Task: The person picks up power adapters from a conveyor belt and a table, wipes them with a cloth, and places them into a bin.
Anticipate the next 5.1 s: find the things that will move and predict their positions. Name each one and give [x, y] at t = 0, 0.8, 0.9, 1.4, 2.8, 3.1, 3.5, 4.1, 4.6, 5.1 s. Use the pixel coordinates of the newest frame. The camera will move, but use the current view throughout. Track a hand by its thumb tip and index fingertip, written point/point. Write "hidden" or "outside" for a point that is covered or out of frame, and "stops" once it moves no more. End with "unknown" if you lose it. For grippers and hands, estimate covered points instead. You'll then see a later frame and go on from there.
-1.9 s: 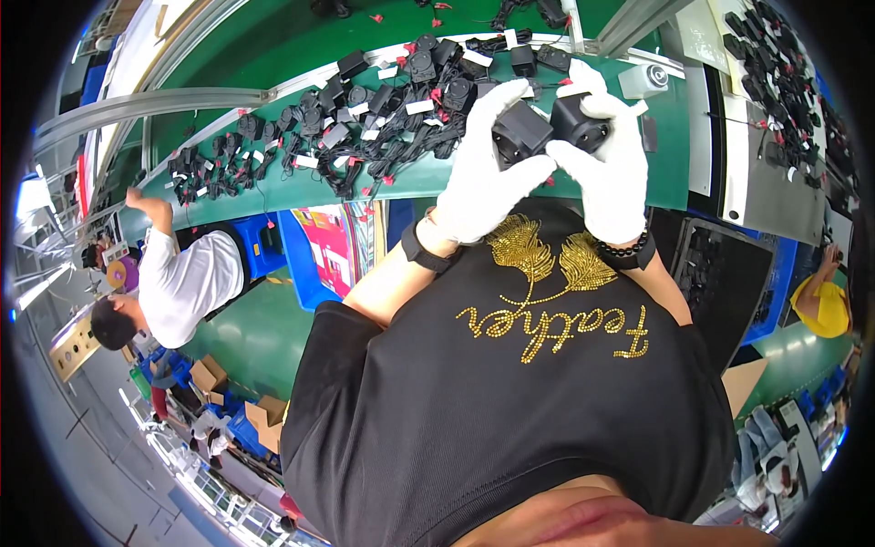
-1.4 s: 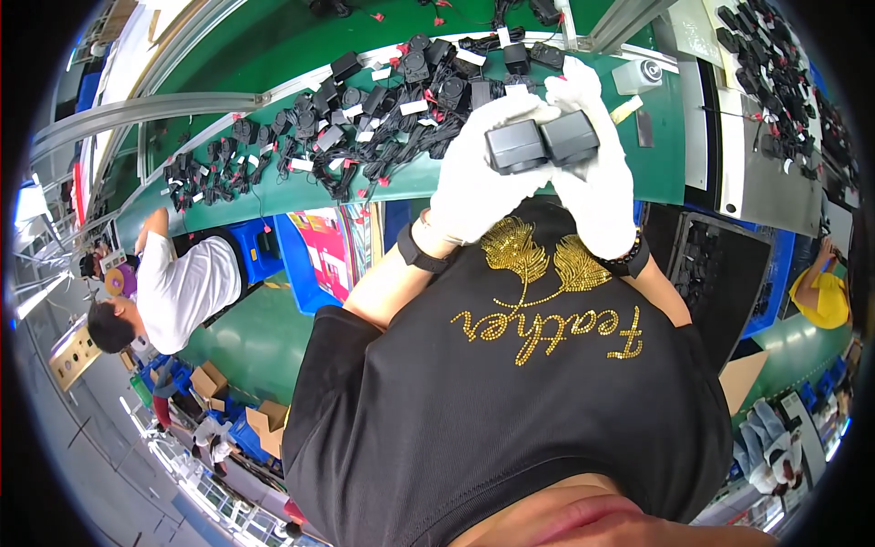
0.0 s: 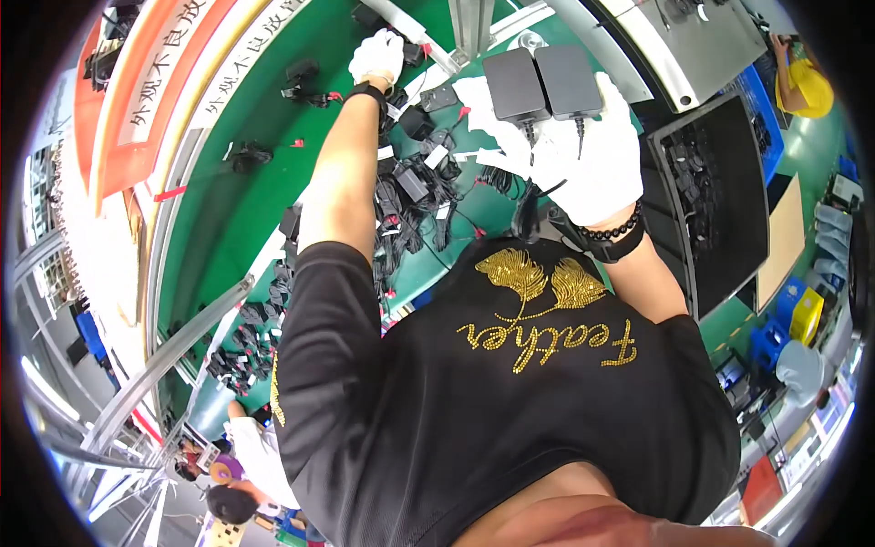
black power adapter: [515, 85] [550, 99] [551, 97] [537, 143] [724, 207] [808, 308] [768, 268] hidden hidden hidden
black power adapter: [567, 81] [603, 96] [606, 95] [584, 132] [718, 209] [809, 317] [772, 281] hidden hidden hidden
black power adapter: [407, 52] [369, 111] [378, 143] hidden hidden hidden hidden hidden hidden hidden
black power adapter: hidden hidden hidden hidden hidden hidden hidden hidden [333, 76] [317, 109]
left hand: [398, 34]/[386, 31] [372, 94]/[371, 100] [375, 131]/[379, 131] [407, 67]/[395, 69] [765, 189]/[733, 171] [685, 153]/[677, 152] [631, 184]/[628, 192] [604, 196]/[599, 201] [537, 157]/[523, 142] [321, 88]/[296, 83]
right hand: [539, 129]/[558, 98] [562, 138]/[586, 114] [562, 136]/[578, 118] [614, 117]/[545, 110] [734, 226]/[709, 159] [832, 321]/[838, 286] [784, 287]/[780, 268] [675, 220]/[690, 236] [666, 217]/[684, 228] [599, 125]/[590, 96]

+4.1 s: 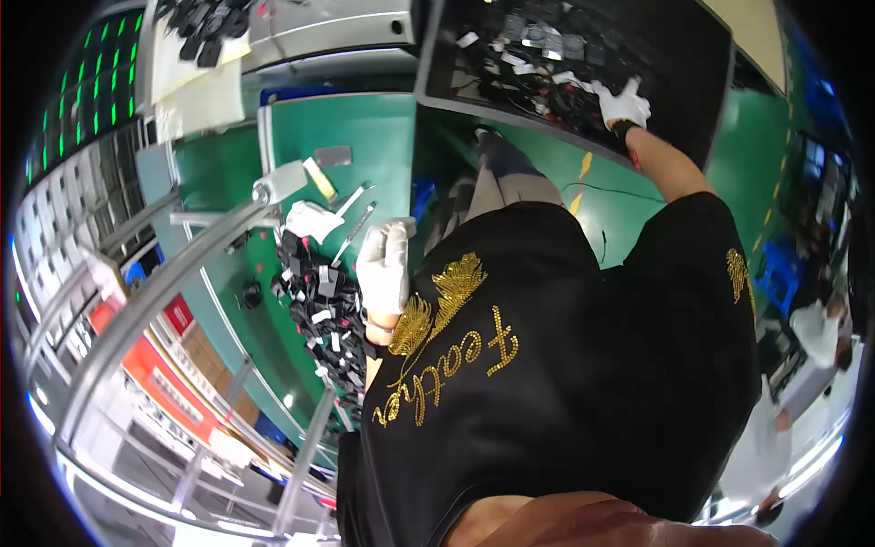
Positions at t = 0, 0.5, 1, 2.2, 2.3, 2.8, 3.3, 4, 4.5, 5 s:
black power adapter: hidden [226, 317] [261, 284] [257, 428] [254, 432] [251, 413] [263, 410] [275, 400] [271, 411] [278, 412]
black power adapter: hidden hidden hidden [271, 321] [255, 328] [270, 305] [279, 281] [280, 305] [282, 320] [286, 337]
left hand: [398, 226]/[410, 223] [340, 242]/[333, 233] [260, 255]/[248, 262] [282, 422]/[270, 405] [277, 421]/[266, 398] [263, 355]/[252, 333] [270, 344]/[260, 329] [268, 338]/[279, 318] [277, 348]/[272, 321] [314, 340]/[280, 333]
right hand: [598, 82]/[636, 80] [604, 75]/[636, 66] [341, 180]/[319, 163] [273, 330]/[262, 314] [258, 338]/[249, 324] [254, 304]/[253, 292] [305, 294]/[292, 278] [301, 311]/[271, 302] [292, 332]/[266, 304] [305, 352]/[259, 318]

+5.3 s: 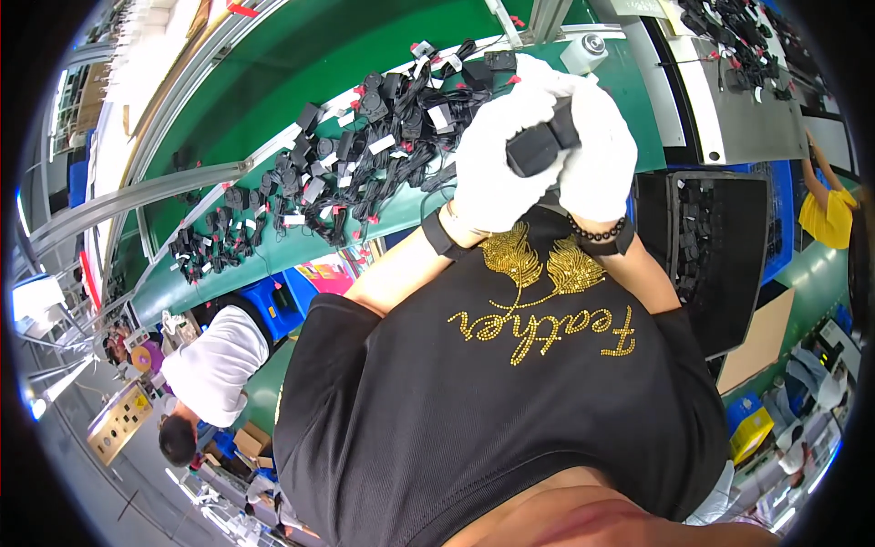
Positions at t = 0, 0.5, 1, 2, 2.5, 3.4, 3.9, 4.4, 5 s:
black power adapter: [532, 149] [519, 141] [519, 128] [627, 133] [588, 130] [496, 141] [464, 127] [470, 126] [499, 122]
black power adapter: [565, 124] [560, 116] [548, 109] [667, 156] [627, 140] [521, 132] [505, 121] [514, 125] [535, 122]
left hand: [563, 162]/[547, 112] [548, 153]/[523, 104] [549, 140]/[529, 92] [432, 51]/[422, 47] [608, 142]/[612, 111] [480, 116]/[516, 115] [427, 103]/[498, 96] [426, 98]/[512, 90] [473, 131]/[532, 99]
right hand: [572, 107]/[561, 74] [531, 117]/[545, 75] [553, 117]/[551, 74] [699, 149]/[650, 106] [570, 163]/[634, 119] [574, 113]/[574, 92] [598, 43]/[610, 33] [571, 75]/[576, 43] [535, 154]/[505, 119]

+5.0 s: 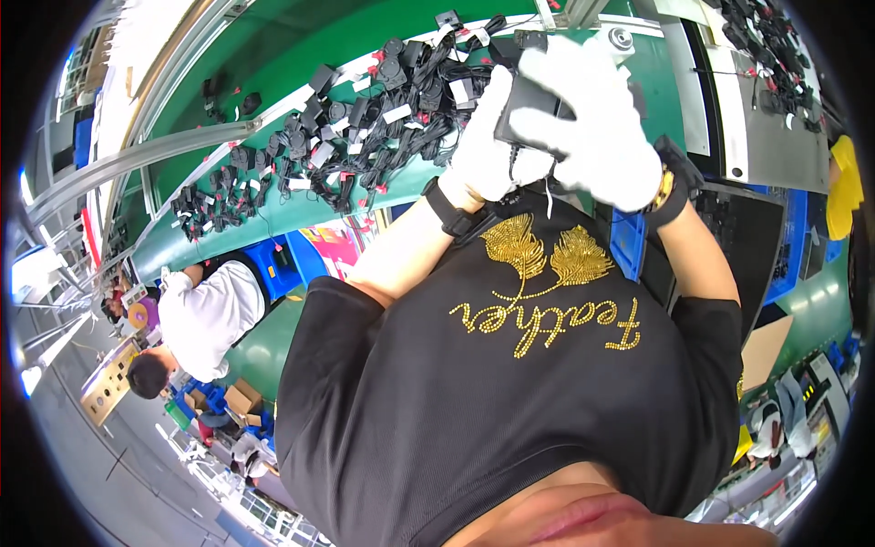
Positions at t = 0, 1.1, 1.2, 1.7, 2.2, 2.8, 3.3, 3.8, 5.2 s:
black power adapter: [525, 107] [683, 193] [715, 218] [799, 331] [717, 239] [668, 260] hidden hidden hidden
black power adapter: [563, 112] [710, 178] [739, 202] [806, 335] [727, 241] [672, 265] hidden hidden hidden
left hand: [496, 113]/[562, 86] [699, 226]/[698, 118] [731, 247]/[740, 141] [797, 356]/[822, 303] [733, 256]/[726, 236] [668, 272]/[672, 241] [663, 270]/[674, 259] [658, 276]/[658, 271] [369, 51]/[439, 19]
right hand: [559, 143]/[531, 103] [695, 184]/[692, 131] [721, 231]/[744, 180] [731, 279]/[775, 290] [695, 270]/[692, 268] [647, 284]/[650, 283] [632, 279]/[631, 279] [635, 281]/[635, 283] [491, 48]/[495, 6]

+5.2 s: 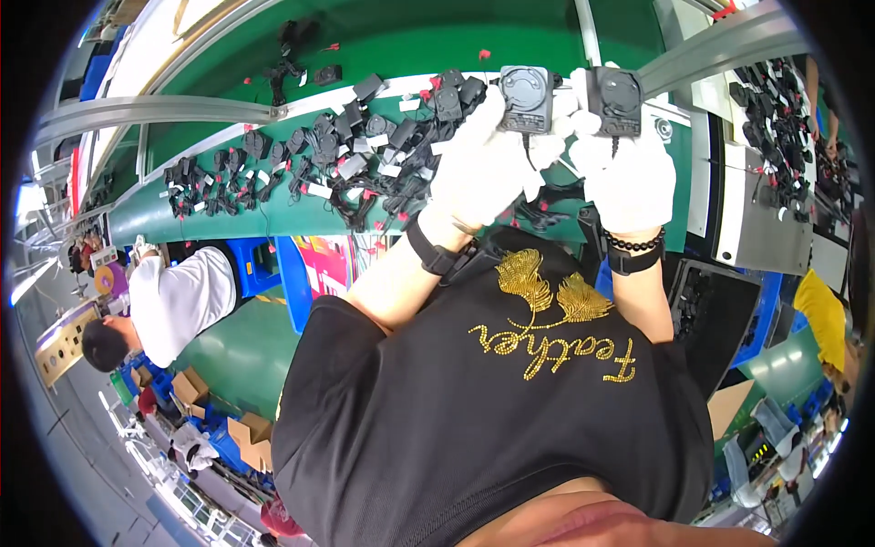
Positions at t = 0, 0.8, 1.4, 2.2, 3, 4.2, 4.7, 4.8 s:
black power adapter: [525, 98] [571, 151] [580, 201] [590, 210] [563, 194] hidden [578, 203] [609, 221]
black power adapter: [615, 101] [616, 153] [628, 180] [615, 182] [606, 187] [626, 209] [615, 212] [622, 200]
left hand: [479, 86]/[552, 82] [592, 176]/[583, 136] [596, 214]/[595, 172] [592, 211]/[598, 181] [586, 209]/[573, 166] [620, 237]/[638, 176] [621, 161]/[620, 154] [622, 214]/[640, 203]
right hand: [586, 126]/[598, 87] [636, 169]/[626, 128] [610, 175]/[622, 128] [641, 156]/[615, 141] [587, 186]/[615, 149] [610, 215]/[634, 169] [630, 217]/[617, 173] [632, 217]/[612, 182]

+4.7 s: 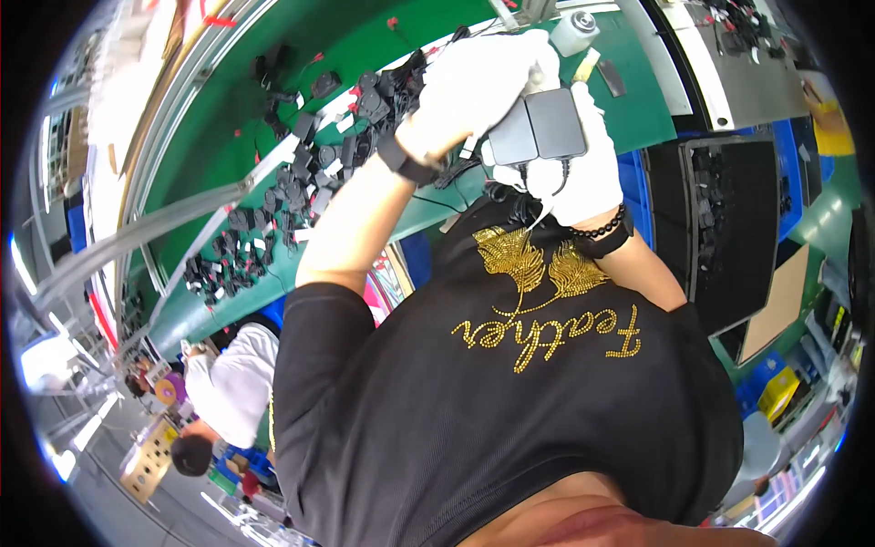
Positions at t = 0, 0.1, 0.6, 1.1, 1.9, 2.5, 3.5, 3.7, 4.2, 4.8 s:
black power adapter: [511, 134] [549, 135] [704, 158] [806, 262] hidden hidden hidden hidden hidden hidden
black power adapter: [555, 123] [560, 107] [708, 172] [805, 271] hidden hidden hidden hidden hidden hidden
black power adapter: hidden hidden hidden hidden hidden hidden [329, 69] [278, 69] [358, 106] [474, 153]
black power adapter: hidden hidden hidden hidden hidden hidden [384, 55] [395, 35] [466, 19] [507, 108]
left hand: [541, 70]/[540, 65] [568, 121]/[582, 101] [607, 12]/[637, 56] [773, 214]/[767, 229] [697, 194]/[694, 184] [616, 168]/[609, 147] [328, 25]/[323, 21] [242, 72]/[288, 47] [309, 107]/[348, 66] [519, 152]/[470, 108]
right hand: [569, 120]/[540, 84] [579, 120]/[541, 95] [704, 191]/[704, 100] [835, 262]/[841, 260] [676, 148]/[684, 161] [681, 153]/[685, 167] [393, 65]/[385, 41] [392, 53]/[385, 28] [483, 38]/outside [506, 145]/[486, 75]

